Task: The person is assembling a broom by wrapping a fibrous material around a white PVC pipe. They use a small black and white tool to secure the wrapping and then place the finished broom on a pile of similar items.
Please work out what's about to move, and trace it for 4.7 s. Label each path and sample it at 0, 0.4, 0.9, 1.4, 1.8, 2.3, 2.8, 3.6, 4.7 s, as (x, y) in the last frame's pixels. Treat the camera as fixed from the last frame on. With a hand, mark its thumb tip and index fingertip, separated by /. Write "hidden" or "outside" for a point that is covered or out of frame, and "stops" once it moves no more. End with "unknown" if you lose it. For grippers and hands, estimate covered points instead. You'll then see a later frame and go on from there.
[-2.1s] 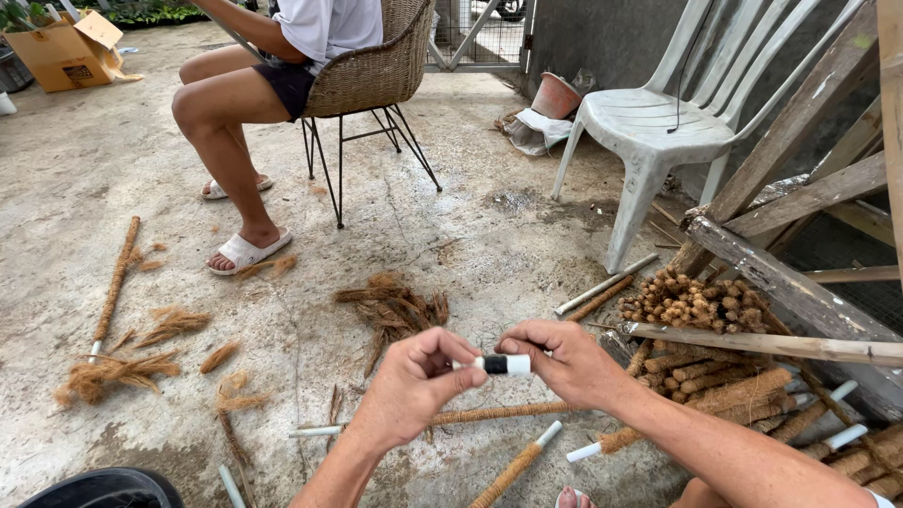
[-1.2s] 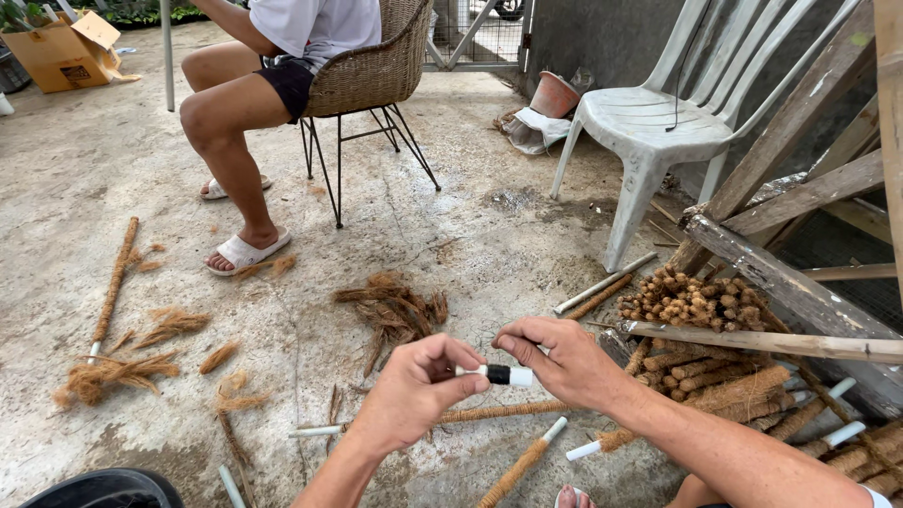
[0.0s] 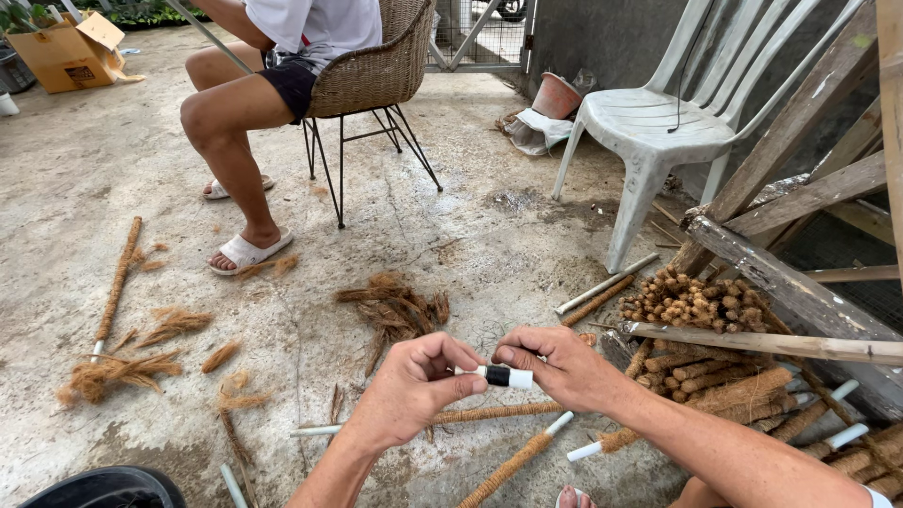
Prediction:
small white tube spool with black thread: (498, 375) (474, 343) (481, 367) (487, 379) (488, 392) (479, 350) (499, 397) (485, 359) (485, 392)
coir-wrapped PVC pipe: (508, 468) (510, 459) (498, 439) (510, 445) (517, 469) (509, 460) (496, 445) (510, 424) (523, 407)
left hand: (483, 384)/(475, 377) (462, 357)/(451, 354) (472, 380)/(457, 378) (483, 391)/(476, 373) (494, 408)/(484, 395) (481, 364)/(494, 362) (490, 418)/(488, 411) (488, 377)/(492, 386) (486, 405)/(477, 393)
right hand: (500, 357)/(497, 361) (486, 381)/(481, 372) (493, 380)/(497, 371) (493, 379)/(504, 369) (490, 388)/(502, 380) (499, 370)/(494, 383) (500, 369)/(501, 368) (498, 362)/(493, 370) (495, 386)/(498, 380)

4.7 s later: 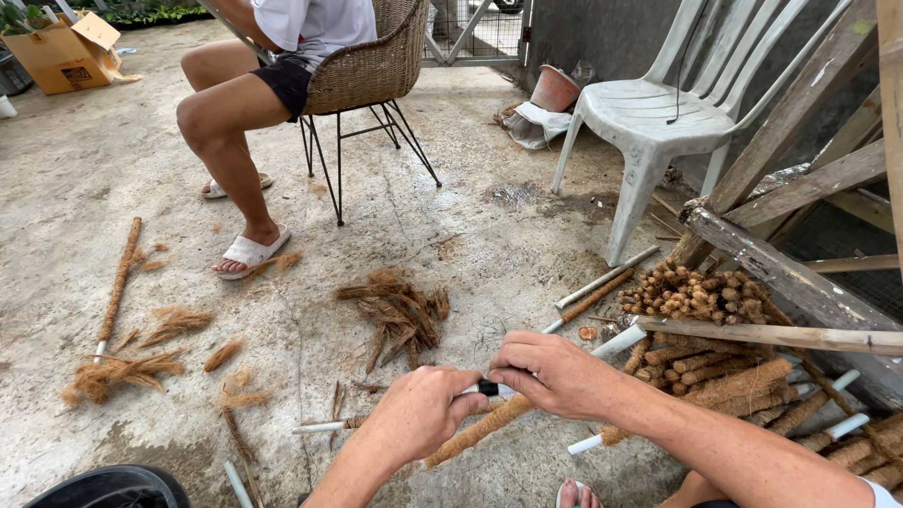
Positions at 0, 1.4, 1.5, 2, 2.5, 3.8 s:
small white tube spool with black thread: (487, 387) (487, 360) (479, 345) (493, 399) (483, 352) (496, 369)
coir-wrapped PVC pipe: (525, 402) (524, 394) (530, 379) (521, 370) (512, 371) (527, 407)
left hand: (487, 400)/(478, 388) (482, 368)/(493, 376) (475, 354)/(490, 351) (490, 406)/(475, 400) (467, 351)/(469, 359) (480, 360)/(485, 371)
right hand: (497, 381)/(500, 375) (504, 364)/(496, 367) (494, 375)/(491, 371) (497, 391)/(497, 383) (497, 377)/(489, 369) (519, 339)/(491, 338)

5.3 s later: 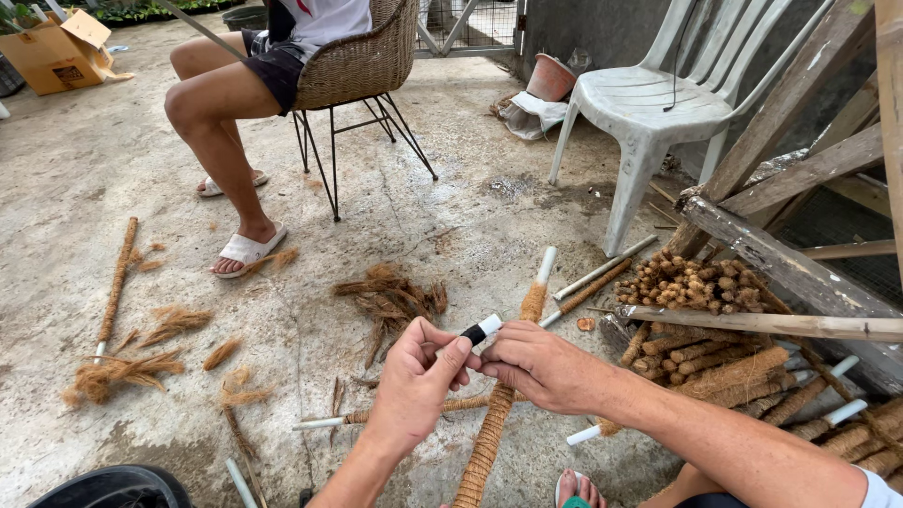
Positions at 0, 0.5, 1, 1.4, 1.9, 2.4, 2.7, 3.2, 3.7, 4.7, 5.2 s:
small white tube spool with black thread: (474, 334) (475, 374) (483, 395) (487, 388) (472, 385) (496, 354) (489, 346) (451, 325) (452, 330) (459, 362) (442, 359)
coir-wrapped PVC pipe: (504, 391) (510, 375) (519, 388) (525, 406) (519, 400) (526, 380) (492, 367) (476, 345) (489, 310) (495, 306) (513, 302)
left hand: (468, 337)/(461, 341) (471, 383)/(459, 375) (482, 388)/(470, 394) (478, 366)/(472, 378) (461, 334)/(478, 360) (473, 344)/(477, 355) (469, 341)/(471, 349) (429, 326)/(442, 324) (436, 331)/(462, 315) (483, 360)/(469, 371) (470, 347)/(455, 370)
right hand: (490, 377)/(490, 369) (496, 386)/(493, 376) (494, 381)/(488, 373) (498, 354)/(490, 357) (494, 355)/(480, 350) (530, 339)/(494, 305) (526, 332)/(496, 295) (482, 343)/(460, 337) (512, 322)/(484, 301) (504, 319)/(489, 323) (527, 308)/(500, 297)

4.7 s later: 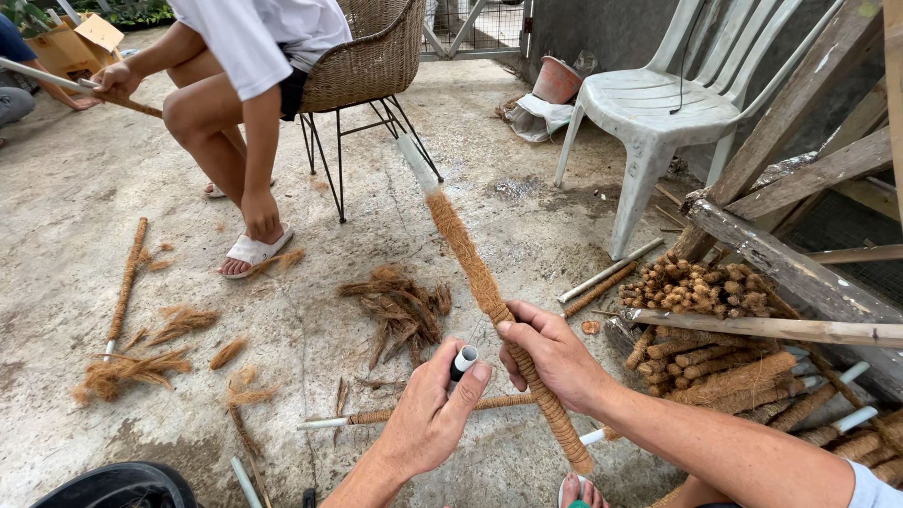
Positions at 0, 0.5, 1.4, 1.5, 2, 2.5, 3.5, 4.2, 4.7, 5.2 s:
small white tube spool with black thread: (460, 367) (443, 364) (437, 369) (440, 368) (444, 371) (478, 395) (493, 401) (450, 374) (424, 357) (423, 351)
coir-wrapped PVC pipe: (497, 310) (514, 307) (485, 298) (486, 299) (503, 306) (518, 313) (528, 318) (512, 306) (527, 314) (537, 303)
left hand: (484, 365)/(470, 376) (472, 353)/(456, 375) (486, 358)/(479, 340) (492, 363)/(476, 336) (482, 357)/(460, 377) (486, 395)/(480, 383) (489, 402)/(489, 388) (482, 354)/(476, 360) (457, 341)/(452, 369) (455, 335)/(446, 367)
right hand: (505, 324)/(490, 327) (528, 313)/(501, 302) (501, 340)/(484, 321) (497, 345)/(481, 324) (506, 344)/(519, 299) (517, 344)/(508, 321) (535, 328)/(534, 315) (535, 310)/(528, 302) (548, 291)/(536, 284) (537, 299)/(535, 279)

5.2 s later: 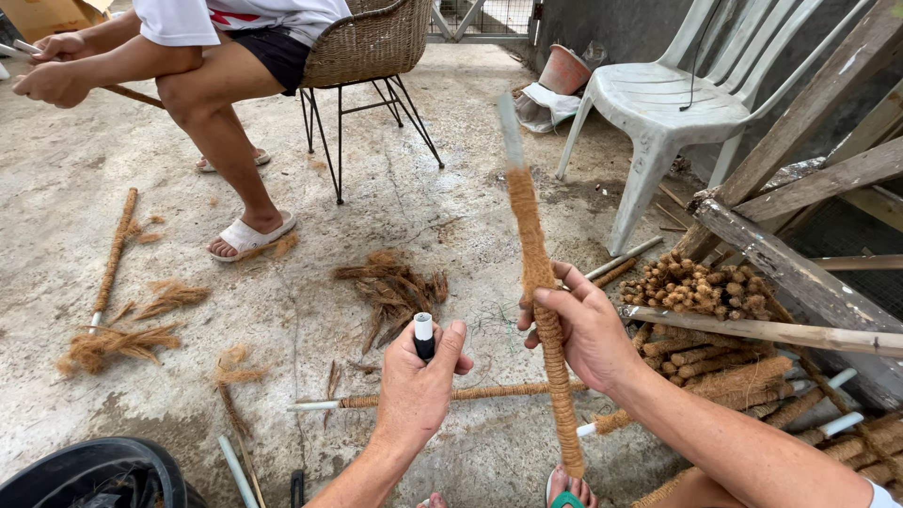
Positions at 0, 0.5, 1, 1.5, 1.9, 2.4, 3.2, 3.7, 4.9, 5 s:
small white tube spool with black thread: (425, 340) (415, 336) (397, 328) (399, 313) (402, 310) (387, 310) (396, 318) (389, 314) (398, 311) (403, 313)
coir-wrapped PVC pipe: (542, 296) (556, 285) (561, 301) (570, 287) (566, 299) (563, 303) (571, 311) (573, 294) (565, 282) (564, 281)
left hand: (457, 326)/(448, 357) (447, 322)/(443, 351) (389, 307)/(405, 336) (398, 299)/(412, 311) (418, 305)/(405, 314) (397, 304)/(410, 301) (416, 304)/(404, 308) (413, 309)/(407, 314) (422, 301)/(424, 308) (403, 312)/(424, 308)
right hand: (543, 293)/(541, 272) (553, 282)/(533, 267) (552, 290)/(561, 251) (569, 277)/(553, 246) (555, 294)/(561, 246) (572, 285)/(546, 262) (546, 297)/(556, 254) (561, 283)/(555, 264) (566, 285)/(551, 248) (571, 284)/(558, 245)

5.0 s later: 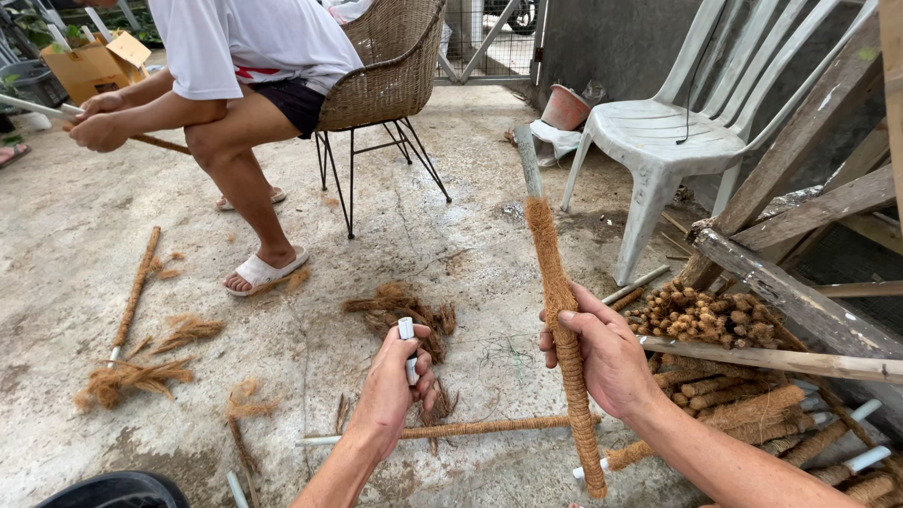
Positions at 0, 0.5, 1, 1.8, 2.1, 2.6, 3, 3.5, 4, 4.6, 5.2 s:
small white tube spool with black thread: (409, 347) (429, 339) (418, 342) (464, 373) (511, 409) (501, 416) (491, 366) (476, 361) (491, 355) (511, 347) (512, 352)
coir-wrapped PVC pipe: (563, 313) (552, 340) (547, 340) (536, 348) (543, 330) (520, 353) (541, 342) (519, 347) (491, 341) (465, 347) (456, 352)
left hand: (409, 346)/(430, 341) (440, 345)/(441, 334) (438, 343)/(427, 339) (458, 394)/(454, 386) (515, 428)/(506, 410) (492, 431)/(483, 415) (479, 378)/(478, 380) (477, 370)/(468, 375) (478, 350)/(482, 361) (446, 336)/(471, 348) (461, 344)/(465, 352)
right hand: (569, 316)/(556, 279) (545, 317)/(530, 309) (552, 318)/(528, 308) (508, 377)/(507, 363) (514, 359)/(517, 350) (503, 388)/(508, 380) (517, 353)/(514, 344) (494, 357)/(486, 360) (535, 325)/(500, 315) (509, 341)/(496, 319) (505, 350)/(498, 322)

